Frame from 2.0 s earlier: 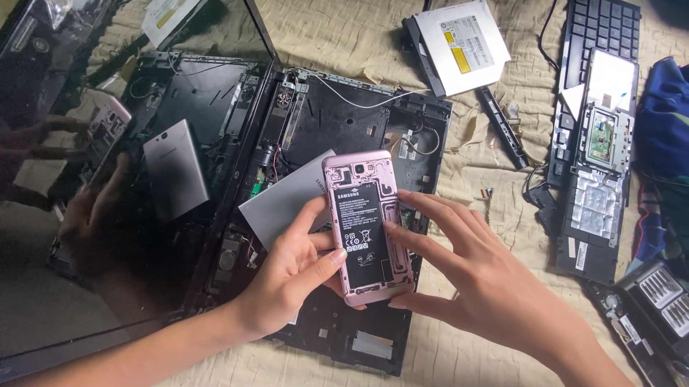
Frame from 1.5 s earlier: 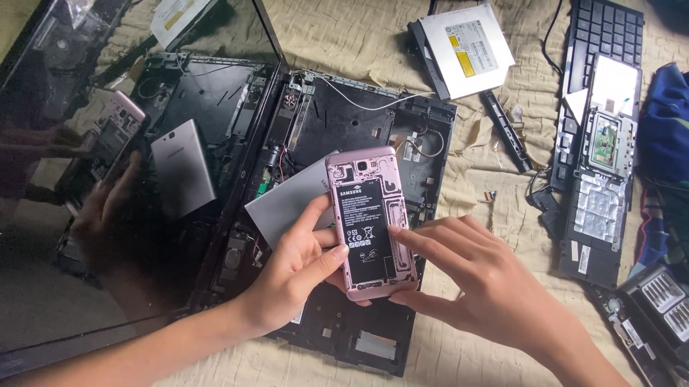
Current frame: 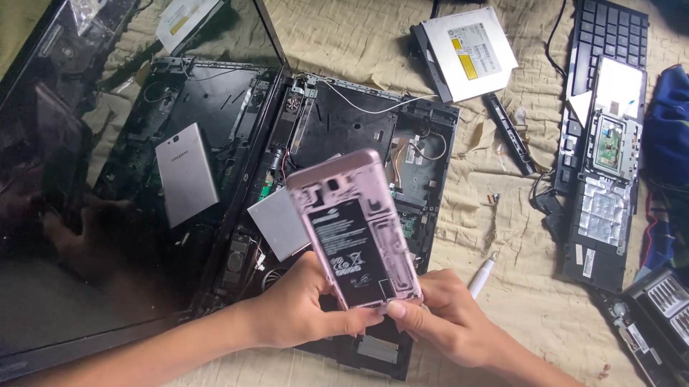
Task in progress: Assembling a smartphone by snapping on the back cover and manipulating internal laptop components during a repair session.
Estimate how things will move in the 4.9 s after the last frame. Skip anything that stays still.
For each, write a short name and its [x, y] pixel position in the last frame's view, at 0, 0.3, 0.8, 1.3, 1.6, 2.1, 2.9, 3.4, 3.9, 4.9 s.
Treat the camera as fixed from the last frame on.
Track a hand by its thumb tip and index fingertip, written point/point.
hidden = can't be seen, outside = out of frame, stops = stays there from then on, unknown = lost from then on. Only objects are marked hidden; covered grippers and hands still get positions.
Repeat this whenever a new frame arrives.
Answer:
pink Samsung phone body: [353, 233] [352, 238] [355, 234] [364, 230] [361, 226] [378, 237] [383, 235] [387, 229] [371, 235] [367, 242]
left hand: [383, 316]/[385, 312] [385, 316]/[397, 303] [383, 324]/[389, 312] [376, 318]/[322, 347] [375, 313]/[322, 327] [370, 309]/[338, 334] [382, 317]/[330, 322] [377, 310]/[338, 328] [378, 318]/[350, 328] [378, 313]/[390, 313]
right hand: [389, 304]/[406, 332] [391, 304]/[394, 327] [398, 302]/[413, 334] [417, 283]/[401, 324] [410, 280]/[417, 331] [397, 297]/[397, 336] [384, 308]/[404, 334] [384, 310]/[402, 334] [387, 310]/[402, 332] [384, 319]/[404, 335]

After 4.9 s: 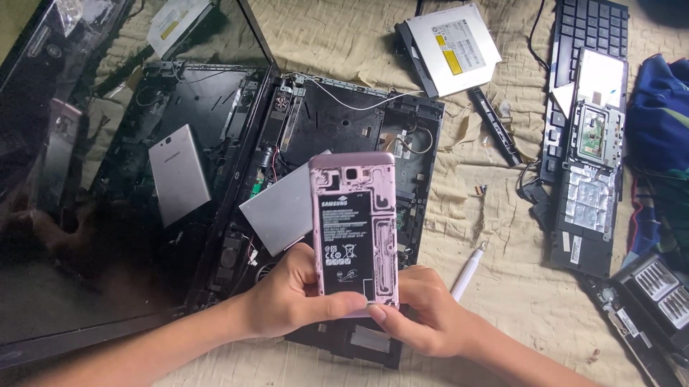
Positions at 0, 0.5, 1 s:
pink Samsung phone body: [354, 233] [336, 257] [343, 268]
left hand: [365, 301]/[378, 300] [359, 299]/[372, 278] [354, 296]/[367, 295]
right hand: [373, 307]/[393, 324] [383, 320]/[378, 326] [399, 261]/[403, 273]

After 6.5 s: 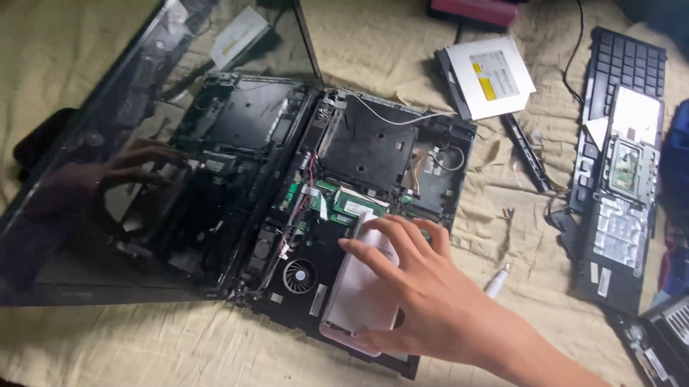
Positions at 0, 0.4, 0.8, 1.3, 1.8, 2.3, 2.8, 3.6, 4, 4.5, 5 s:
pink Samsung phone body: [364, 288] [364, 288] [364, 288] [364, 288] [364, 288] [364, 288] [364, 288] [372, 294] [374, 285] [387, 255] [381, 250]
pink Samsung back cover: [366, 277] [356, 287] [359, 289] [359, 292] [355, 290] [357, 299] [362, 299] [372, 294] [375, 287] [387, 259] [380, 252]
right hand: [354, 338]/[342, 242] [346, 349]/[335, 262] [329, 358]/[334, 274] [337, 353]/[342, 269] [348, 301]/[340, 280] [352, 362]/[344, 276] [387, 343]/[385, 235] [380, 278]/[382, 236] [399, 233]/[378, 216] [434, 210]/[417, 188] [431, 202]/[416, 190]

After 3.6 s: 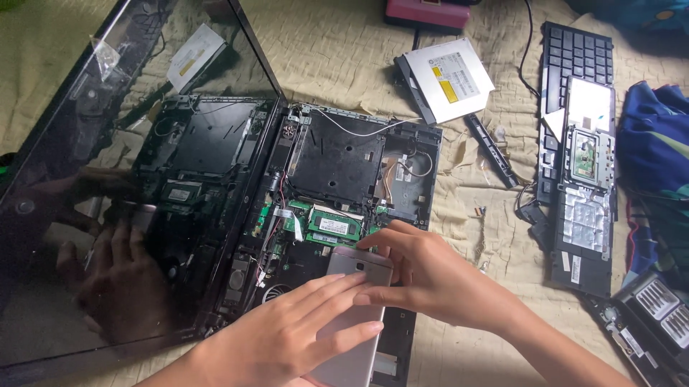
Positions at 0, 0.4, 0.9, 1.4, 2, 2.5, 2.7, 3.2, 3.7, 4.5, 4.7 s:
pink Samsung phone body: [350, 317] [352, 308] [360, 278] [355, 272] [359, 272] [354, 263] [354, 258] [348, 243] [330, 219] [323, 233] [306, 231]
pink Samsung back cover: [350, 318] [352, 310] [360, 282] [353, 275] [358, 276] [353, 266] [353, 261] [348, 248] [330, 230] [322, 251] [307, 246]
left hand: outside/[377, 326] outside/[370, 315] [315, 306]/[322, 310] [333, 354]/[335, 258] [332, 359]/[336, 260] [328, 337]/[331, 259] [328, 326]/[333, 259] [322, 307]/[325, 249] [308, 286]/[304, 237] [311, 289]/[301, 259] [312, 287]/[302, 243]
right hand: [356, 300]/[356, 254] [369, 255]/[348, 237] [400, 230]/[383, 206] [397, 219]/[383, 207] [408, 213]/[390, 205] [376, 239]/[371, 196] [380, 239]/[376, 208] [367, 255]/[389, 190] [345, 279]/[344, 275] [342, 291]/[355, 288] [342, 291]/[352, 282]

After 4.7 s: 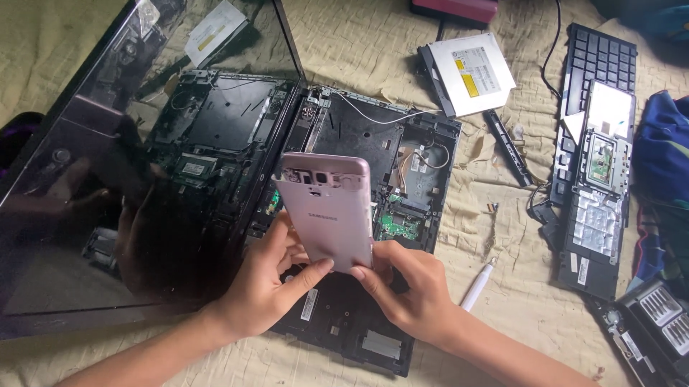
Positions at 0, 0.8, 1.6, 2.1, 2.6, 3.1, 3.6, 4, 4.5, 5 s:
pink Samsung phone body: [325, 211] [317, 230] [318, 227] [315, 220] [312, 219] [322, 231] [329, 233] [333, 235] [329, 238] [362, 212]
pink Samsung back cover: [326, 226] [319, 239] [320, 236] [316, 228] [313, 226] [324, 238] [329, 239] [334, 242] [330, 245] [363, 215]
small SIM tray: hidden [379, 244] [443, 215] [476, 201] stops
larger two-slot SIM tray: hidden hidden hidden hidden hidden hidden hidden hidden [389, 268] [430, 220]
left hand: [329, 266]/[320, 223] [318, 266]/[308, 228] [318, 263]/[310, 228] [317, 258]/[305, 214] [316, 257]/[305, 213] [322, 265]/[311, 231] [327, 267]/[318, 228] [329, 270]/[321, 230] [323, 267]/[316, 233] [357, 224]/[354, 191]
right hand: [358, 272]/[368, 264] [389, 242]/[381, 236] [500, 203]/[498, 201] [383, 276]/[380, 267] [376, 273]/[379, 268] [384, 274]/[388, 271] [379, 274]/[383, 273] [385, 280]/[386, 281] [396, 291]/[399, 292] [506, 209]/[499, 218]

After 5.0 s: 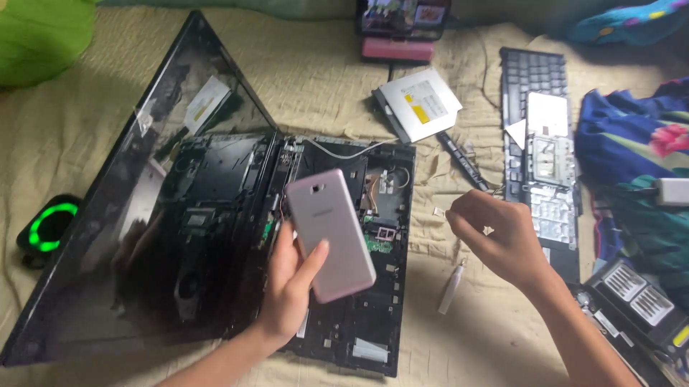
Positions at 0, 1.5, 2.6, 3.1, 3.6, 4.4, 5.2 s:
pink Samsung phone body: [329, 235] [365, 236] [398, 234] [385, 230] [396, 237] [402, 277] [393, 286]
pink Samsung back cover: [331, 238] [366, 240] [398, 239] [385, 234] [396, 242] [405, 282] [395, 291]
left hand: [324, 245]/[322, 219] [351, 237]/[361, 227] [376, 269]/[382, 274] [389, 285]/[391, 267] [382, 278]/[392, 275] [366, 272]/[376, 284] [354, 267]/[376, 283]
right hand: [452, 215]/[450, 223] [390, 264]/[392, 272] [414, 260]/[418, 264] [397, 275]/[407, 289] [403, 281]/[410, 282] [441, 313]/[445, 305] [405, 272]/[416, 282]

